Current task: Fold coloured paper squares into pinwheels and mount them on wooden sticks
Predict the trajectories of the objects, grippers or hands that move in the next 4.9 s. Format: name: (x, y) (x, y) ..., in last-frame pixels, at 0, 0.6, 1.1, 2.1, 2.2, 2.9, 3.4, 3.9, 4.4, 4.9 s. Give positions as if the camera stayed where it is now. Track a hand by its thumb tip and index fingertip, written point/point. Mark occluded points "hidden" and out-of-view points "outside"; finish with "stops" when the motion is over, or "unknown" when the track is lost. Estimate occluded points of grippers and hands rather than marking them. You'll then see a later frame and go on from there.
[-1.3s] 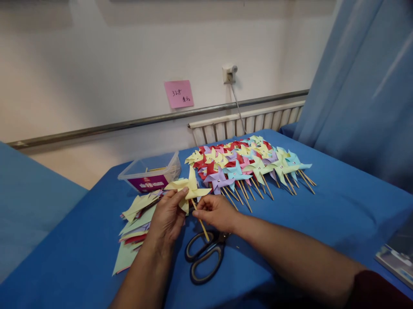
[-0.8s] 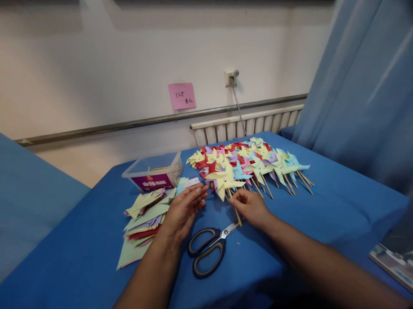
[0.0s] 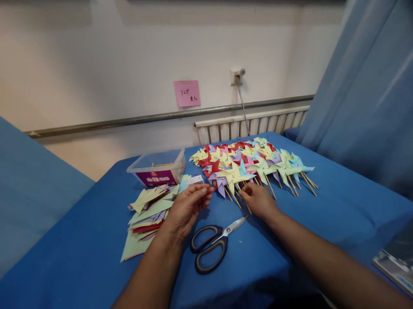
yellow paper square with corner slits: (146, 198) (146, 198) (146, 198) (155, 195) (155, 195) (155, 195) (156, 192) stops
black-handled scissors: (218, 239) (216, 243) (200, 249) (197, 239) stops
left hand: (209, 190)/(209, 186) (187, 181)/(184, 181) (181, 180)/(177, 181) (163, 197)/(153, 200) (164, 198)/(153, 201) (148, 196)/(147, 201) (164, 194)/(156, 203) (162, 191)/(154, 202) (164, 193)/(157, 202) (163, 191)/(158, 203)
right hand: (241, 192)/(243, 196) (222, 239)/(218, 230) (208, 239)/(201, 242) (207, 221)/(198, 227) (207, 221)/(198, 226) (207, 222)/(198, 227) (206, 226)/(198, 232) (205, 228)/(198, 235) (205, 231)/(198, 235) (204, 233)/(199, 236)

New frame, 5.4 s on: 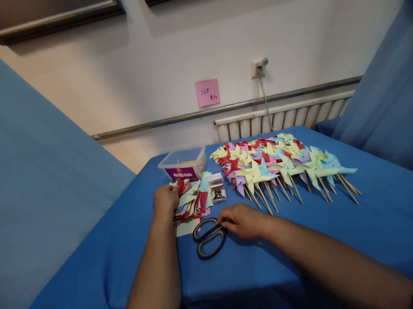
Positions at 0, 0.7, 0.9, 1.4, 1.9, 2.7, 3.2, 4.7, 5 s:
yellow paper square with corner slits: (174, 185) (190, 169) (222, 181) (227, 180) (226, 188) (214, 184) (216, 186) (221, 185) (221, 186)
left hand: (178, 185)/(179, 193) (188, 180)/(190, 179) (209, 192)/(216, 195) (210, 181)/(214, 170) (225, 187)/(223, 180) (213, 183)/(212, 178) (217, 184)/(217, 178) (228, 191)/(226, 183) (229, 191)/(227, 183)
right hand: (222, 226)/(218, 229) (219, 203)/(216, 209) (237, 178)/(220, 186) (235, 178)/(231, 176) (232, 182)/(226, 184) (238, 187)/(233, 176) (223, 203)/(220, 195) (231, 191)/(233, 195) (231, 191)/(232, 196)

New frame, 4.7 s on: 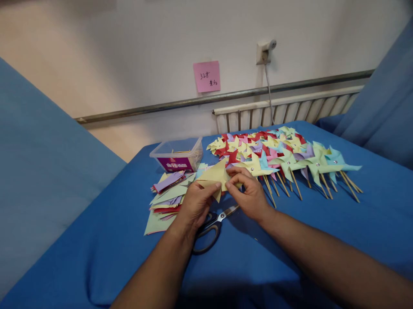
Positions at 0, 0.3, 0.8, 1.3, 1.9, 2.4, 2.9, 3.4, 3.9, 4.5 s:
yellow paper square with corner slits: (217, 178) (217, 178) (217, 180) (223, 191) (224, 184) (225, 184) (224, 185) (212, 180) (215, 180) (216, 181)
left hand: (225, 184)/(222, 176) (225, 184)/(223, 176) (224, 183)/(221, 172) (225, 192)/(222, 183) (225, 187)/(218, 178) (227, 186)/(226, 178) (227, 189)/(226, 183) (215, 181)/(215, 177) (219, 183)/(218, 176) (219, 183)/(219, 175)
right hand: (228, 184)/(229, 189) (228, 185)/(229, 190) (227, 186)/(228, 191) (234, 175)/(237, 163) (225, 184)/(230, 177) (227, 181)/(232, 176) (226, 183)/(231, 176) (224, 199)/(217, 192) (232, 193)/(221, 187) (224, 194)/(221, 193)

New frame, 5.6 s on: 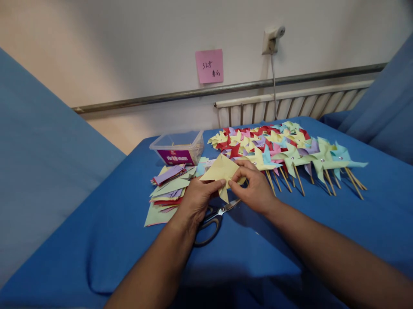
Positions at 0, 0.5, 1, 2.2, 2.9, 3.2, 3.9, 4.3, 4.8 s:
yellow paper square with corner slits: (224, 176) (225, 176) (225, 177) (225, 176) (223, 179) (228, 191) (230, 176) stops
left hand: (229, 181)/(225, 174) (230, 182)/(225, 174) (230, 182)/(226, 176) (229, 183)/(226, 177) (227, 185)/(226, 184) (228, 197)/(229, 198) (229, 181)/(227, 174) stops
right hand: (231, 182)/(235, 184) (230, 183)/(234, 186) (231, 183)/(234, 185) (231, 182)/(234, 186) (232, 177)/(236, 155) (230, 190)/(223, 168) (229, 174)/(236, 164) stops

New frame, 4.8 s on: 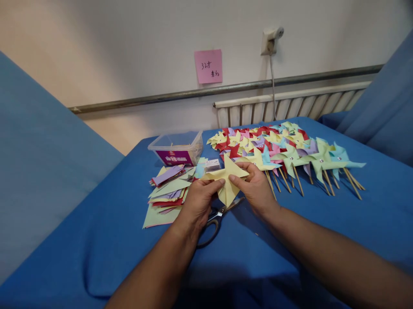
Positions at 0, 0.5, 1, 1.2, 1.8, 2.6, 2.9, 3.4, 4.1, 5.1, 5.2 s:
yellow paper square with corner slits: (228, 178) (227, 179) (227, 179) (222, 176) (222, 175) (224, 176) (224, 177) (224, 177) (228, 193) (227, 179) (227, 179)
left hand: (231, 180)/(229, 175) (229, 180)/(229, 178) (230, 181)/(228, 177) (224, 178)/(223, 172) (224, 179)/(222, 170) (227, 179)/(225, 172) (226, 179)/(226, 173) (227, 179)/(226, 175) (228, 195)/(229, 195) (230, 181)/(229, 175) (230, 181)/(229, 176)
right hand: (229, 176)/(234, 166) (227, 181)/(232, 166) (227, 180)/(232, 166) (232, 179)/(235, 160) (226, 183)/(228, 186) (229, 181)/(232, 186) (228, 181)/(232, 187) (228, 181)/(232, 187) (228, 186)/(228, 165) (227, 175)/(234, 169) (227, 176)/(233, 169)

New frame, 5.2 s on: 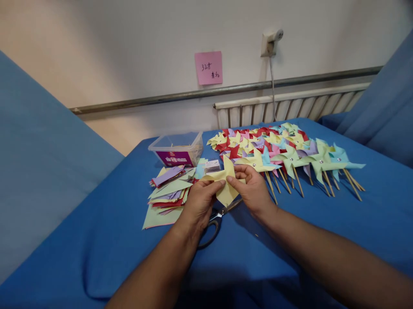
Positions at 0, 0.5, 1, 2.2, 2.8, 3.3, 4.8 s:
yellow paper square with corner slits: (226, 179) (215, 176) (218, 176) (223, 177) (222, 178) (194, 166) (200, 168)
left hand: (230, 182)/(229, 177) (216, 176)/(215, 169) (221, 178)/(219, 171) (226, 181)/(224, 174) (226, 180)/(225, 176) (197, 167)/(195, 164) (202, 170)/(201, 167)
right hand: (226, 177)/(233, 170) (229, 190)/(221, 180) (226, 184)/(229, 187) (228, 180)/(232, 186) (227, 181)/(231, 186) (226, 184)/(223, 184) (219, 195)/(215, 198)

